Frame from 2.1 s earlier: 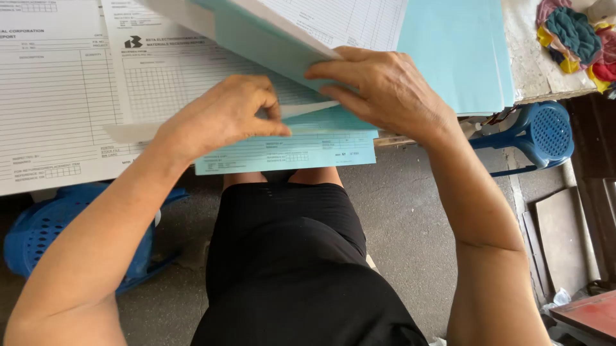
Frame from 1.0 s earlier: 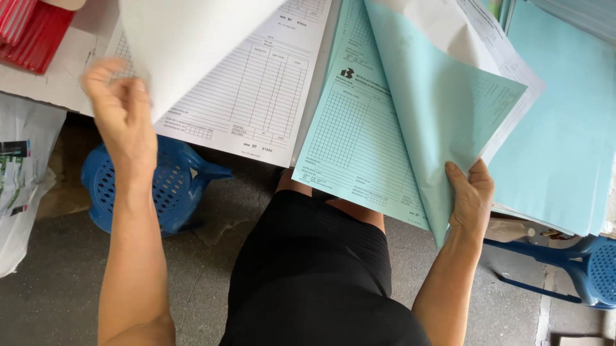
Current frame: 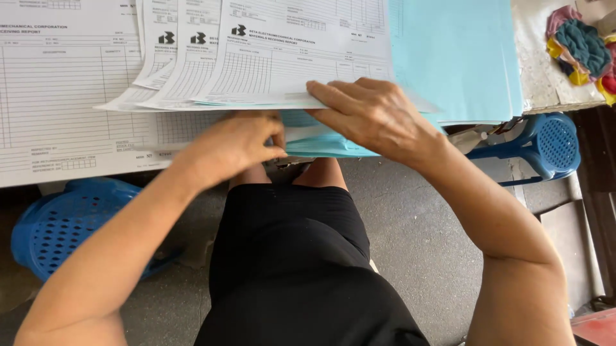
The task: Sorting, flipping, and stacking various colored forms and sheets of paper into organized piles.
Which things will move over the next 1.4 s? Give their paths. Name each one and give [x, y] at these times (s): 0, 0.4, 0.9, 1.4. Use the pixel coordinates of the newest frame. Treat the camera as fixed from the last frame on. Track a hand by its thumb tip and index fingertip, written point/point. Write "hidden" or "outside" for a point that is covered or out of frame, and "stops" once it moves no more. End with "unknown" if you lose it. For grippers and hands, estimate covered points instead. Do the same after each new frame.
bundle of collated white and blue forms: [289, 58] [289, 55] [331, 48] [324, 63]
white printed form: [178, 123] [240, 120] hidden hidden
white printed form: [58, 91] [58, 91] [58, 91] [67, 112]
left hand: [286, 151]/[276, 147] [268, 149]/[268, 149] [136, 191]/[122, 159] [89, 172]/[86, 164]
right hand: [328, 111]/[316, 106] [320, 102]/[314, 90] [366, 112]/[368, 95] [358, 122]/[360, 106]

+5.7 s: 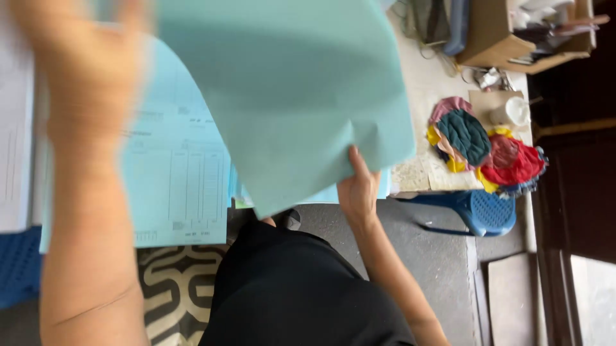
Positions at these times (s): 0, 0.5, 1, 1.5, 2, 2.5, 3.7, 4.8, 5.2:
stack of blue and white sheets with green cover: [322, 195] [335, 90] [322, 67] [374, 122] [357, 120] [366, 124] [375, 97] [364, 150] [344, 145]
left hand: [130, 27]/outside [309, 186]/[337, 156] [316, 152]/[318, 141] [310, 147]/[312, 110] [282, 116]/[278, 104] [289, 111]/[282, 123] [276, 136]/[267, 119] [293, 161]/[296, 118] [273, 148]/[266, 153]
right hand: [354, 149]/[362, 128] [368, 180]/[366, 170] [366, 174]/[369, 159] [428, 190]/[428, 180] [444, 123]/[442, 103] [449, 109]/[442, 107] [480, 121]/[493, 97] [417, 141]/[429, 93] [420, 137]/[426, 128]

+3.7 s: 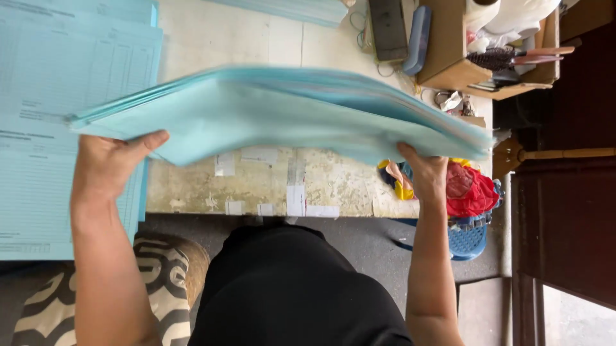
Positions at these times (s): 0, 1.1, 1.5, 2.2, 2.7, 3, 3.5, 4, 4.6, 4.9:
stack of blue and white sheets with green cover: [279, 113] [282, 168] [272, 161] [258, 134] [268, 173] [293, 121] [304, 110] [282, 117] [282, 129] [287, 131]
left hand: [167, 142]/[161, 122] [202, 170]/[209, 126] [196, 155]/[190, 159] [97, 190]/[92, 185] [139, 192]/[130, 175] [163, 50]/[142, 24] [254, 74]/[223, 40] [241, 160]/[233, 143] [238, 133]/[229, 109] [246, 120]/[233, 88]
right hand: [402, 151]/[415, 129] [346, 164]/[363, 118] [356, 161]/[364, 153] [440, 177]/[438, 167] [395, 176]/[426, 137] [414, 168]/[418, 150] [353, 198]/[353, 194] [396, 181]/[358, 167] [318, 180]/[342, 132] [329, 141]/[339, 130]

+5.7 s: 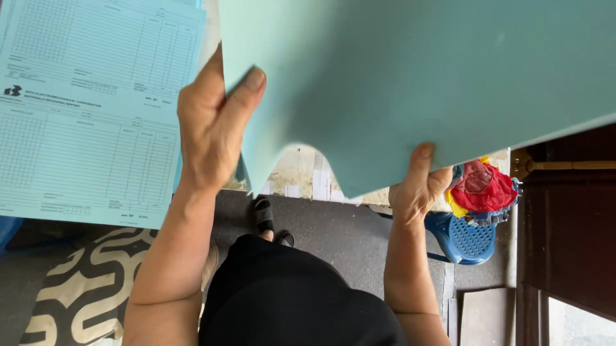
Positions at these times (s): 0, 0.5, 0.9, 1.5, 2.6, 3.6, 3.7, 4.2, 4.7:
stack of blue and white sheets with green cover: [385, 77] [388, 87] [379, 69] [286, 165] [283, 165] [397, 108] [377, 106] [368, 106] [285, 143]
left hand: [256, 77]/[263, 40] [285, 99]/[274, 77] [267, 92]/[225, 39] [265, 132]/[256, 82] [260, 146]/[244, 125] [256, 158]/[244, 113] [242, 136]/[241, 146] [250, 145]/[238, 157] [253, 176]/[259, 169]
right hand: [428, 147]/[426, 135] [434, 143]/[459, 131] [411, 129]/[423, 114] [326, 129]/[329, 106] [319, 141]/[331, 120] [462, 172]/[456, 166] [436, 164]/[438, 155] [433, 118]/[449, 99] [323, 113]/[325, 78]

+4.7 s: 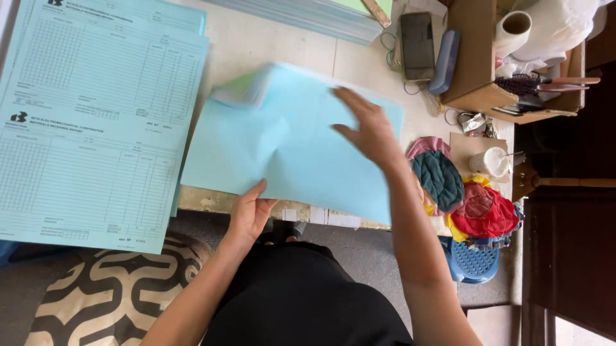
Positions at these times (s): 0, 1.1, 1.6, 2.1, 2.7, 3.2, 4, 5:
stack of blue and white sheets with green cover: [294, 149] [313, 133] [308, 145] [306, 163] [308, 161] [299, 166] [312, 107] [310, 117]
left hand: [261, 180]/[268, 175] [216, 134]/[213, 122] [179, 146]/[163, 134] [199, 170]/[188, 133] [241, 153]/[269, 142] [233, 163]/[258, 128] [141, 155]/[147, 156] [217, 49]/[205, 26]
right hand: [330, 121]/[334, 90] [413, 148]/[418, 137] [446, 168]/[452, 166] [404, 176]/[409, 161] [373, 162]/[374, 140] [347, 178]/[370, 128] [445, 185]/[448, 173] [413, 175]/[420, 161]

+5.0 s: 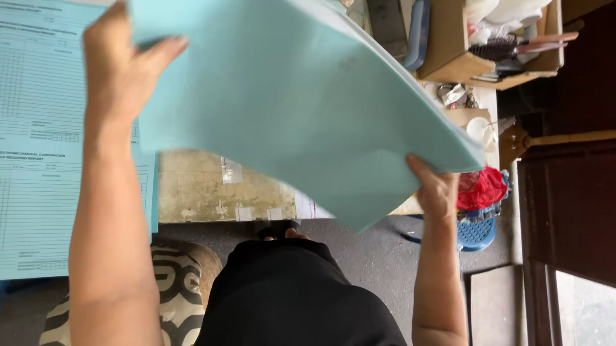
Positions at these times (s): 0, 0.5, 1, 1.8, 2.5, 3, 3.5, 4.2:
stack of blue and white sheets with green cover: [294, 106] [291, 108] [282, 122] [289, 147] [353, 68] [354, 70] [357, 56] [279, 141]
left hand: [183, 40]/[167, 15] [222, 73]/[179, 43] [245, 171]/[232, 147] [252, 128]/[238, 101] [222, 114]/[231, 90] [230, 104]/[219, 92] [226, 35]/[202, 9] [194, 136]/[181, 111]
right hand: [410, 158]/[417, 143] [349, 182]/[347, 177] [404, 168]/[363, 164] [330, 117]/[331, 111] [428, 123]/[421, 105] [396, 138]/[397, 137] [412, 90]/[421, 83] [304, 200]/[303, 158]

